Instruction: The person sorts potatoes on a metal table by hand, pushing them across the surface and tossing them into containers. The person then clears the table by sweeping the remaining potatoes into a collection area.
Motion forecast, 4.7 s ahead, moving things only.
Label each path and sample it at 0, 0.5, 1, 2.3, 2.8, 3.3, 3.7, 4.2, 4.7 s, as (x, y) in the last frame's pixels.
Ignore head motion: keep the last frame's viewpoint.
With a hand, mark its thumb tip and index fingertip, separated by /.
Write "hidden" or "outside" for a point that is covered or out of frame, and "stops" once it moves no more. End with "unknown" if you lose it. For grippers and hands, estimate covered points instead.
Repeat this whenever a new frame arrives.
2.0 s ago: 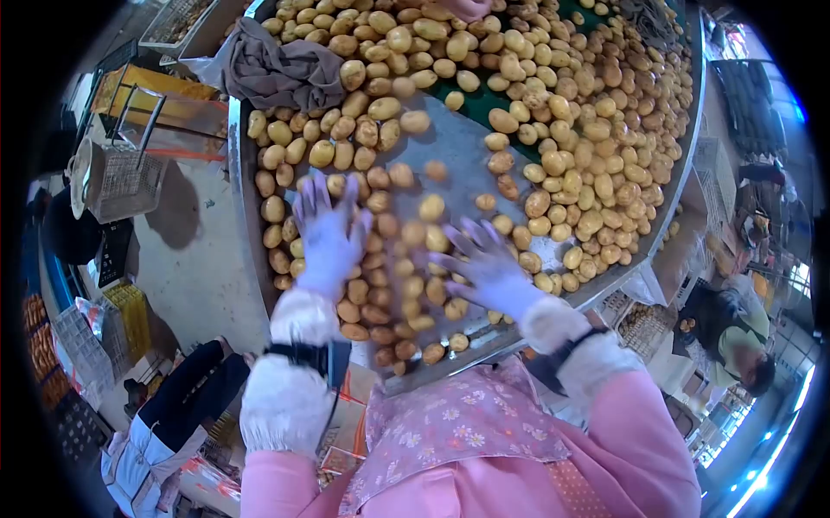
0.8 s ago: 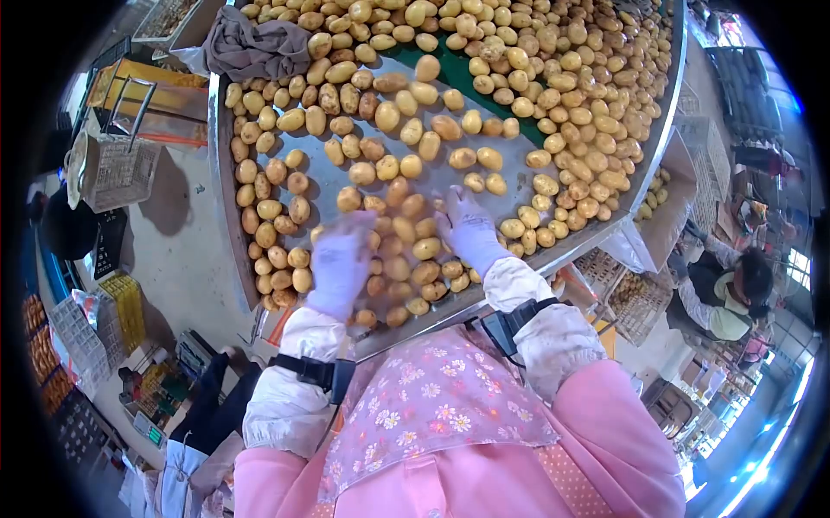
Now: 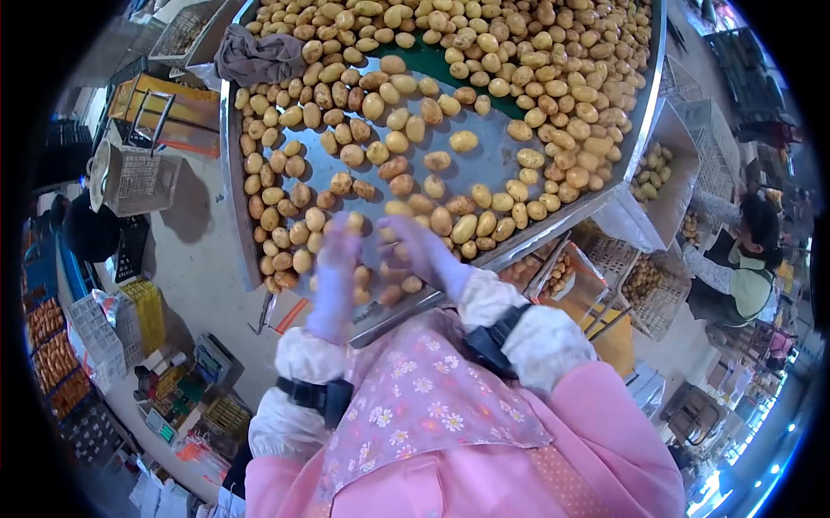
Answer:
loose bunch of yellow potatoes: (396, 233) (405, 232) (368, 168) (403, 203) (343, 158) (372, 214) (398, 228) (392, 236) (358, 225)
left hand: (363, 243)/(361, 220) (365, 209)/(358, 180) (329, 310)/(331, 283) (355, 211)/(351, 184) (299, 244)/(295, 224) (324, 179)/(317, 162) (328, 198)/(322, 191) (338, 202)/(332, 174) (333, 316)/(333, 291)
right hand: (384, 245)/(378, 235) (594, 269)/(602, 253) (420, 167)/(408, 139) (499, 206)/(519, 177) (372, 117)/(381, 77) (445, 230)/(435, 201) (463, 248)/(465, 229) (459, 235)/(459, 218) (437, 205)/(430, 177)

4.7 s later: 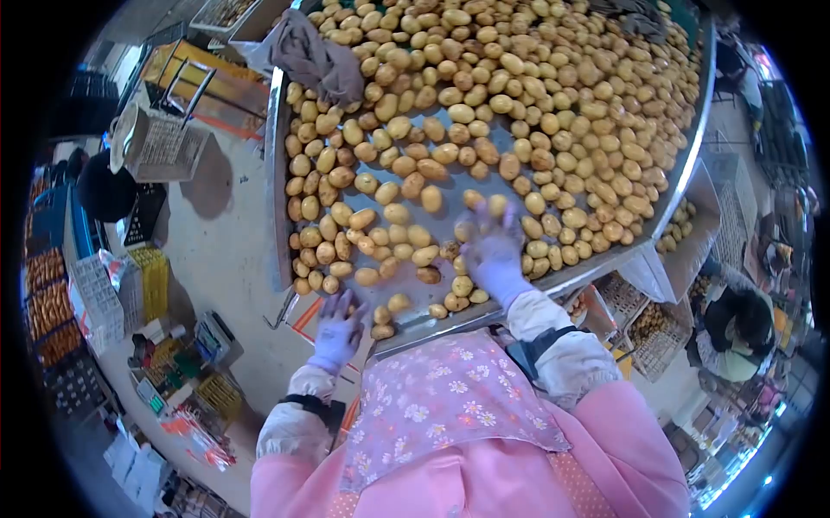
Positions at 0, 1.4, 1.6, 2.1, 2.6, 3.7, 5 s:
loose bunch of yellow potatoes: (402, 246) (385, 194) (402, 236) (410, 244) (459, 254) (423, 270) (380, 272)
left hand: (362, 328)/(366, 305) (331, 155)/(320, 133) (370, 187)/(369, 157) (423, 308)/(432, 276) (423, 254)/(429, 235) (372, 235)/(378, 210) (350, 245)/(354, 225)
right hand: (484, 240)/(482, 212) (394, 147)/(398, 112) (448, 242)/(430, 217) (452, 282)/(448, 273) (544, 271)/(544, 253) (530, 266)/(552, 236) (343, 188)/(332, 178)

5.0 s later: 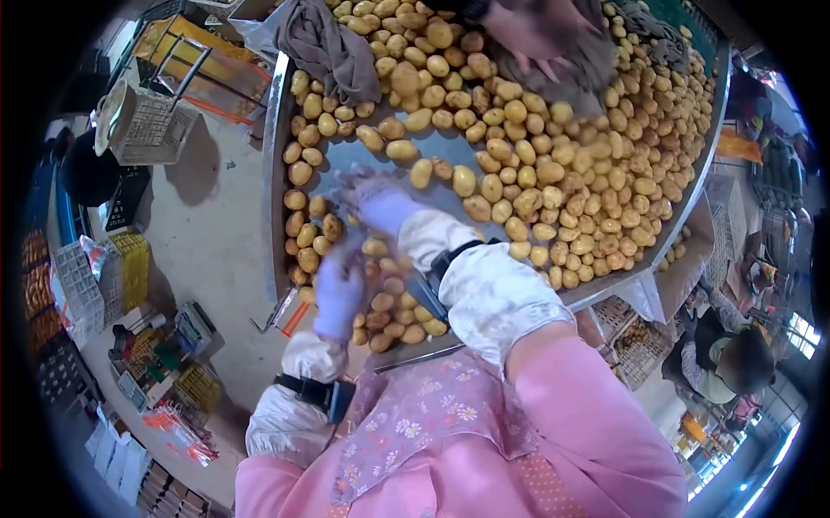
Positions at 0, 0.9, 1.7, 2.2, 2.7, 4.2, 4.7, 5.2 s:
loose bunch of yellow potatoes: (389, 291) (416, 295) (422, 276) (372, 230) (401, 263) (401, 263) (471, 267) (438, 234)
left hand: (355, 260)/(361, 238) (476, 304)/(480, 283) (412, 339)/(424, 313) (338, 283)/(341, 264) (459, 335)/(465, 296) (483, 306)/(476, 275) (449, 304)/(459, 279) (392, 270)/(395, 246)
right hand: (350, 196)/(339, 183) (507, 299)/(476, 289) (456, 274)/(479, 238) (393, 173)/(399, 133) (483, 310)/(483, 290) (503, 277)/(487, 260) (558, 286)/(557, 270) (474, 278)/(467, 265)

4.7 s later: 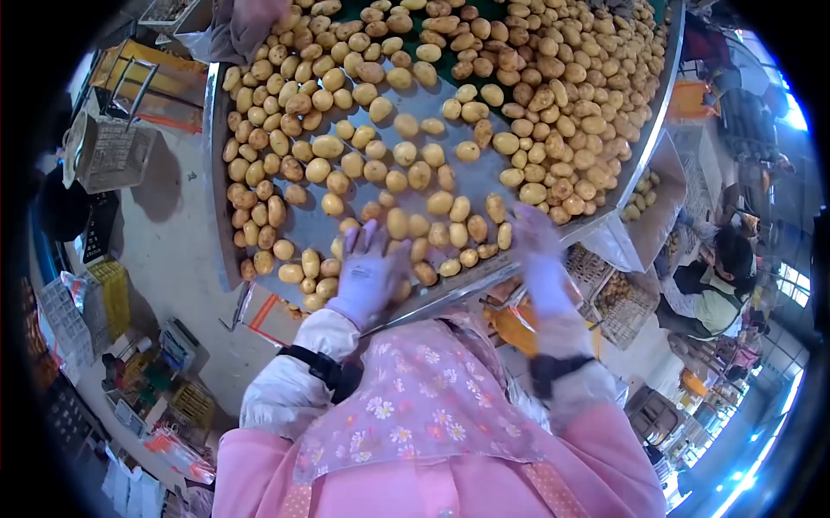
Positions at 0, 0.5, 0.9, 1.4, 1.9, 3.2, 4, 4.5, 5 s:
loose bunch of yellow potatoes: (409, 227) (370, 197) (372, 194) (375, 200) (356, 234) (372, 239) (339, 240) (347, 247) (324, 258)
left hand: (394, 270)/(401, 242) (329, 241)/(328, 216) (387, 181)/(381, 166) (370, 183)/(370, 167) (359, 216)/(350, 193) (343, 249)/(348, 225) (320, 222)/(312, 186) (324, 308)/(296, 290) (301, 303)/(294, 287)
right hand: (507, 235)/(504, 218) (419, 241)/(410, 228) (564, 295)/(572, 272) (358, 139)/(353, 114) (384, 213)/(383, 191) (407, 256)/(410, 218) (460, 228)/(455, 197) (439, 157)/(447, 124) (375, 276)/(354, 257)

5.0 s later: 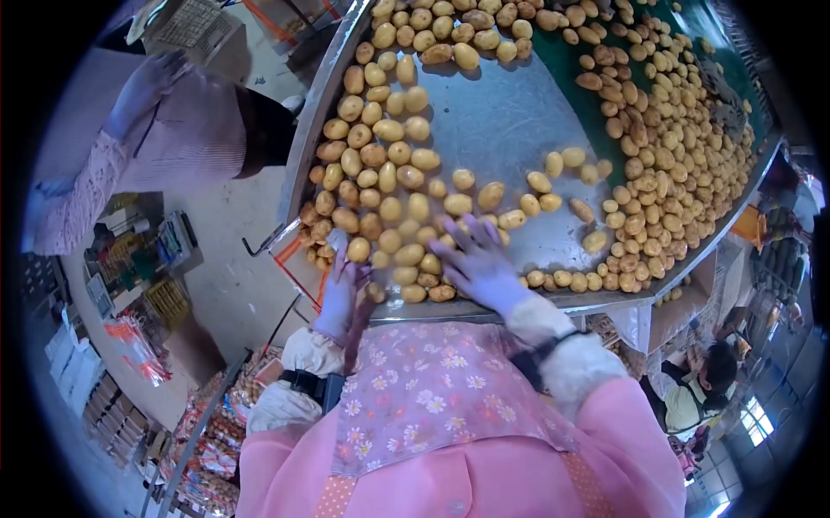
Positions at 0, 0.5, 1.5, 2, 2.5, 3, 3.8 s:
loose bunch of yellow potatoes: (409, 233) (409, 220) (398, 234) (382, 219) (405, 212) (426, 222) (426, 222)
left hand: (355, 263)/(351, 243) (449, 301)/(459, 290) (443, 294)/(454, 281) (370, 296)/(375, 282) (395, 243)/(395, 214) (309, 228)/(307, 228) (288, 298)/(296, 278)
right hand: (449, 271)/(438, 245) (448, 248)/(459, 216) (561, 253)/(583, 236) (477, 97)/(455, 83) (468, 213)/(458, 184) (486, 223)/(502, 185) (469, 165)/(485, 124)

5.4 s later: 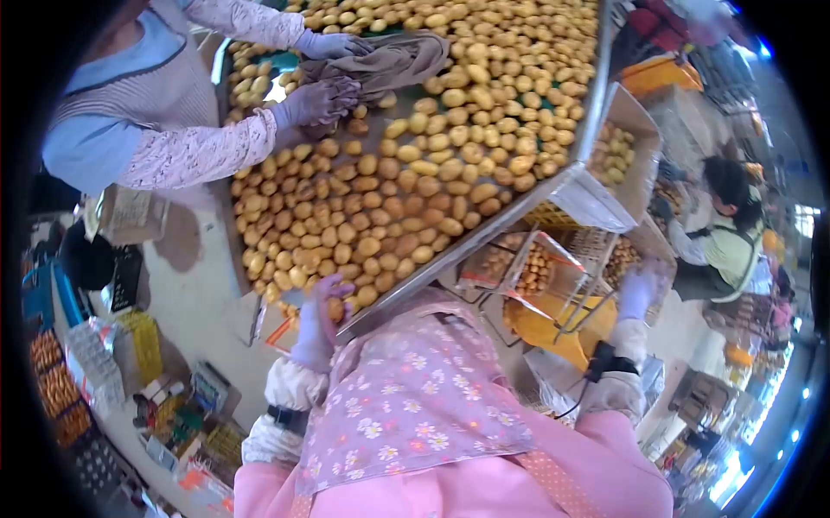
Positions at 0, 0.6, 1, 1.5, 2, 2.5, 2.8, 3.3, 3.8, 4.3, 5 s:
loose bunch of yellow potatoes: (363, 227) (325, 248) (305, 237) (319, 255) (353, 260) (349, 250) (316, 211) (356, 251) (339, 224) (343, 217) (359, 231)
left hand: (332, 277)/(342, 275) (310, 332)/(311, 309) (276, 209)/(267, 192) (301, 283)/(301, 254) (336, 244)/(338, 227) (334, 266)/(333, 256) (379, 245)/(373, 220) (330, 253)/(314, 230) (289, 293)/(288, 276) (305, 258)/(306, 240) (339, 310)/(330, 297)
right hand: (632, 255)/(638, 250) (405, 238)/(385, 215) (319, 242)/(310, 223) (345, 262)/(334, 259) (367, 226)/(358, 212) (356, 208)/(358, 196) (386, 228)/(367, 231) (540, 233)/(544, 213) (408, 188)/(388, 169) (385, 190)/(367, 166) (504, 252)/(501, 241)

